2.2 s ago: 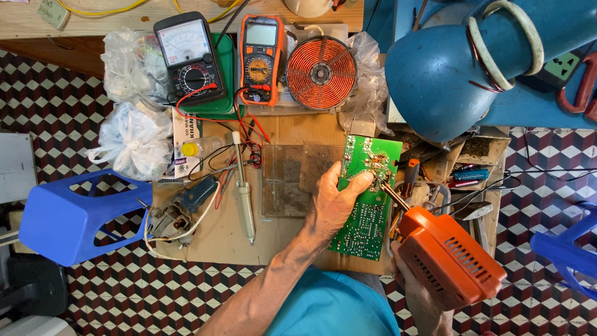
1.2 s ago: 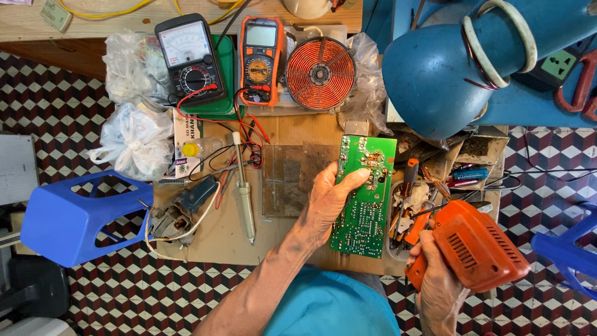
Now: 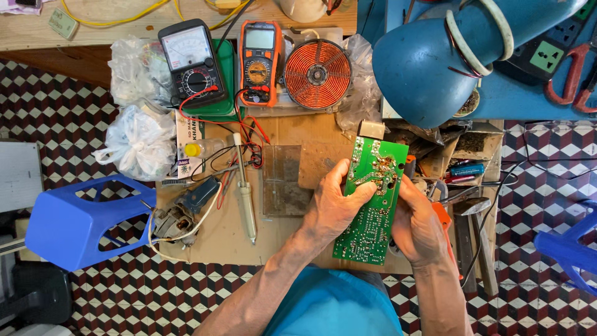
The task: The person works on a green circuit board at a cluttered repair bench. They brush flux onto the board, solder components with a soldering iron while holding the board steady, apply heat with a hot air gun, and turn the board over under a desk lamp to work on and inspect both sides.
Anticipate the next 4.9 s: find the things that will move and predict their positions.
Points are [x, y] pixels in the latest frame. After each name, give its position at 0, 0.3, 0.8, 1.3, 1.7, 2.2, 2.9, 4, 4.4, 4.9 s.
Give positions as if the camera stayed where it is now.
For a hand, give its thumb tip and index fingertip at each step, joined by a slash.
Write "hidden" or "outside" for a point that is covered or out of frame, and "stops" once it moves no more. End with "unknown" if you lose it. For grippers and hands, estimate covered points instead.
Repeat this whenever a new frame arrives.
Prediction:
green circuit board: [371, 201] [370, 199] [368, 201] [368, 203] [368, 207] [366, 203] [364, 203] [362, 209] stops
left hand: [375, 185]/[373, 172] [371, 183]/[371, 172] [364, 174]/[371, 172] [364, 176]/[373, 174] [362, 177]/[375, 174] [366, 180]/[372, 176] [367, 189]/[371, 177] [362, 189]/[372, 180] stops
right hand: [403, 183]/[382, 165] [395, 184]/[385, 168] [389, 201]/[389, 173] [387, 204]/[391, 178] [388, 204]/[389, 182] [384, 205]/[386, 182] [392, 201]/[387, 180] [390, 205]/[388, 181] [388, 207]/[386, 184] [389, 203]/[387, 178]

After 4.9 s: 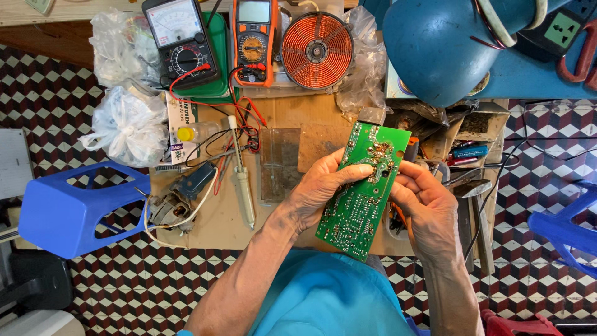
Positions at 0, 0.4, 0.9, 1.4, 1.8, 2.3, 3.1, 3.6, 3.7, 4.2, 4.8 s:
left hand: [366, 168]/[377, 156] [365, 163]/[375, 157] [365, 167]/[370, 157] [363, 169]/[370, 159] [364, 172]/[373, 160] [360, 171]/[373, 164] [364, 170]/[380, 165] [366, 185]/[376, 168] [366, 185]/[374, 168] [367, 184]/[378, 173] [366, 183]/[373, 171]
right hand: [394, 185]/[391, 160] [396, 183]/[391, 158] [392, 184]/[388, 160] [392, 184]/[392, 159] [392, 183]/[391, 165] [389, 189]/[385, 171] [402, 190]/[383, 169] [401, 187]/[385, 167] [401, 191]/[390, 167] [394, 189]/[386, 173] [397, 191]/[394, 171]

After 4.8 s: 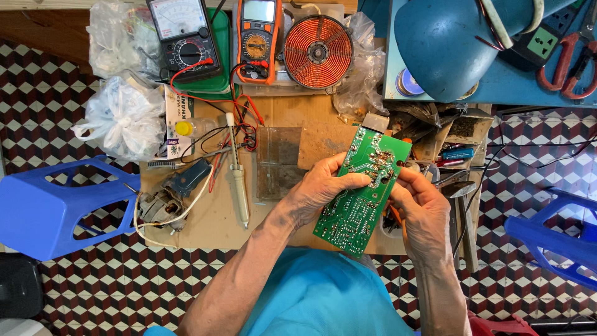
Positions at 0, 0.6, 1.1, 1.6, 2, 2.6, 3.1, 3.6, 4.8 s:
green circuit board: [362, 190] [364, 193] [362, 194] [343, 199] [340, 197] [338, 199] [345, 200] stops
left hand: [365, 178]/[371, 167] [364, 172]/[375, 167] [364, 174]/[374, 172] [349, 176]/[360, 178] [345, 174]/[359, 174] [343, 173]/[355, 177] [353, 174]/[363, 180] [357, 174]/[365, 178] [360, 183]/[369, 185]
right hand: [393, 187]/[390, 169] [385, 192]/[377, 171] [382, 193]/[380, 186] [369, 189]/[361, 180] [364, 189]/[357, 187] [365, 189]/[360, 175] [374, 189]/[367, 177] [379, 190]/[373, 183] [385, 198]/[375, 185]

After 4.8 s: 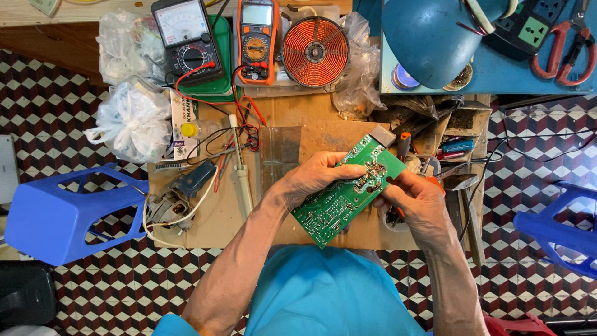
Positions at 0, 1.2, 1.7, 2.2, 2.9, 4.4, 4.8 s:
green circuit board: [347, 191] [350, 193] [350, 192] [340, 185] [333, 172] [339, 162] [340, 163]
orange soldering gun: [436, 187] [436, 187] [436, 187] [436, 187] [418, 198] [397, 186] [398, 185]
left hand: [360, 169]/[369, 172] [364, 174]/[373, 171] [363, 175]/[373, 171] [346, 162]/[356, 161] [334, 149]/[342, 151] [333, 137]/[345, 139] [333, 137]/[345, 139]
right hand: [385, 184]/[376, 173] [386, 186]/[379, 173] [386, 185]/[379, 175] [368, 176]/[361, 167] [419, 223]/[443, 200] [369, 204]/[370, 199] [370, 200]/[369, 205]

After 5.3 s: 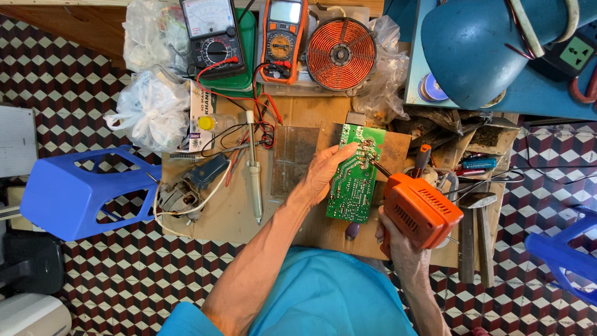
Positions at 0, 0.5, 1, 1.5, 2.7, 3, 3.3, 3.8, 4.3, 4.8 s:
green circuit board: [355, 173] [355, 173] [355, 172] [355, 172] [355, 173] [354, 173] [329, 172] [349, 162] [410, 127] [419, 125]
orange soldering gun: [421, 212] [421, 213] [421, 211] [421, 210] [419, 211] [433, 222] [447, 235] [427, 218] [415, 215] [415, 215]
left hand: [352, 146]/[362, 150] [352, 146]/[363, 148] [351, 145]/[362, 148] [352, 146]/[362, 149] [351, 146]/[362, 147] [350, 145]/[362, 148] [323, 146]/[333, 147] [322, 144]/[333, 145] [383, 124]/[391, 117] [396, 114]/[401, 110]
right hand: [383, 215]/[383, 216] [382, 215]/[382, 215] [383, 214]/[382, 213] [383, 213]/[382, 215] [381, 214]/[381, 215] [392, 226]/[395, 212] [432, 239]/[460, 233] [426, 238]/[453, 220] [452, 159]/[439, 149] [444, 151]/[443, 141]

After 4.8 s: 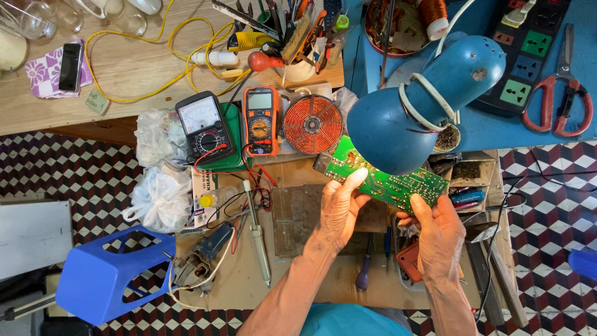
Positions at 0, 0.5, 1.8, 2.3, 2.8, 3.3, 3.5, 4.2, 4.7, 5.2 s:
green circuit board: [386, 179] [384, 181] [377, 185] [375, 187] [379, 187] stops
left hand: [361, 174]/[366, 169] [363, 176]/[362, 166] [371, 182]/[370, 175] [374, 182]/[375, 183] [383, 183]/[379, 179] [378, 184]/[378, 179] [374, 183]/[375, 176] [369, 188]/[370, 178] stops
right hand: [415, 199]/[414, 189] [415, 203]/[413, 192] [407, 211]/[398, 209] [400, 214]/[390, 214] [401, 215]/[392, 214] [400, 219]/[394, 213] [401, 224]/[397, 216] stops

